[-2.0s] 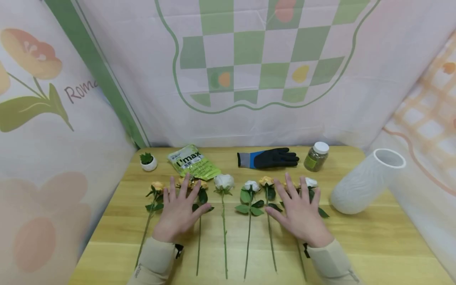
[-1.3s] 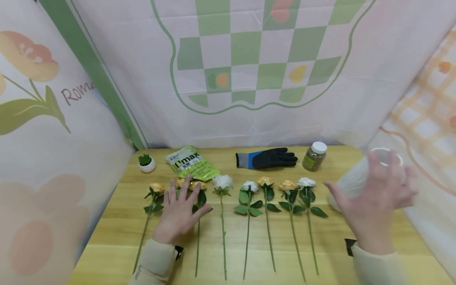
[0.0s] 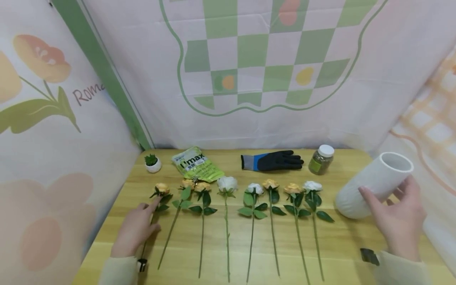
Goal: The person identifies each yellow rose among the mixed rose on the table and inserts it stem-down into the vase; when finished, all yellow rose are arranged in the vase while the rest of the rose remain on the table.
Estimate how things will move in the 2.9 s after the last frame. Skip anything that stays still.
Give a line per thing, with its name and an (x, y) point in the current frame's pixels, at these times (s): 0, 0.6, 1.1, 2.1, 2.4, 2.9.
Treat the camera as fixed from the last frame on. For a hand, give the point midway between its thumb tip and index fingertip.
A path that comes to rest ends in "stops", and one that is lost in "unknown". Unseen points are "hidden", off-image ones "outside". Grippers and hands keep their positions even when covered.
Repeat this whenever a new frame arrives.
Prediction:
yellow rose: (157, 204) (157, 206) (160, 199) (243, 145) (264, 140) (316, 107)
left hand: (171, 212) (166, 215) (170, 208) (252, 159) (275, 150) (326, 121)

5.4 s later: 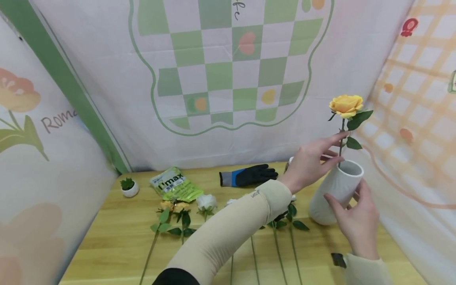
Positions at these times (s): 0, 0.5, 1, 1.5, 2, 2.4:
yellow rose: (342, 135) (338, 147) (345, 155) stops
left hand: (356, 146) (352, 160) (350, 168) (340, 169) (298, 169) (257, 175)

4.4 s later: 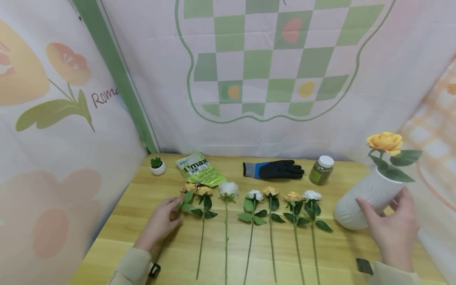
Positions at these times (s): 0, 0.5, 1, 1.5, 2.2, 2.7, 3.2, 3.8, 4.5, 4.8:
yellow rose: (184, 204) (184, 205) (184, 205) (185, 206) (185, 200) (188, 198) (205, 185) (240, 159) (286, 130) (311, 114)
left hand: (193, 208) (194, 213) (193, 215) (193, 213) (195, 207) (198, 202) (215, 193) (246, 163) (293, 133) (320, 118)

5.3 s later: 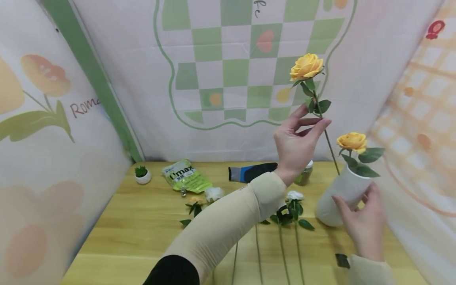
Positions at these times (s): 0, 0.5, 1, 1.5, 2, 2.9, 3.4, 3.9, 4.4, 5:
yellow rose: (318, 108) (335, 113) (339, 116) (340, 117) (339, 129) (343, 146) (346, 155) stops
left hand: (331, 111) (350, 114) (354, 117) (354, 117) (355, 130) (358, 151) (358, 164) (353, 163) (329, 158) (263, 160)

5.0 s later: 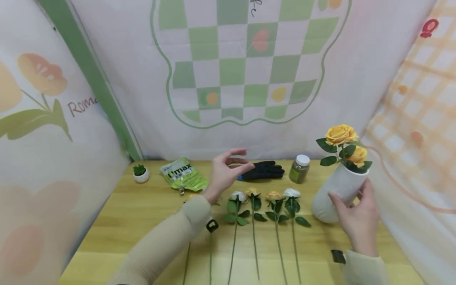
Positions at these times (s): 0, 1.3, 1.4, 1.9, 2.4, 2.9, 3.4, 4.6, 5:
left hand: (260, 158) (188, 204) (189, 209) (196, 219) (202, 224) (204, 228) (209, 229) (207, 230) (204, 226)

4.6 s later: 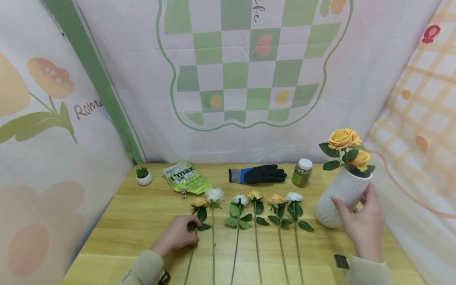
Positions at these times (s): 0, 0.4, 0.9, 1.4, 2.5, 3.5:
yellow rose: (198, 225) (195, 221) (192, 205) (199, 180) (251, 135) (321, 110)
left hand: (209, 234) (206, 229) (204, 210) (213, 184) (266, 140) (340, 116)

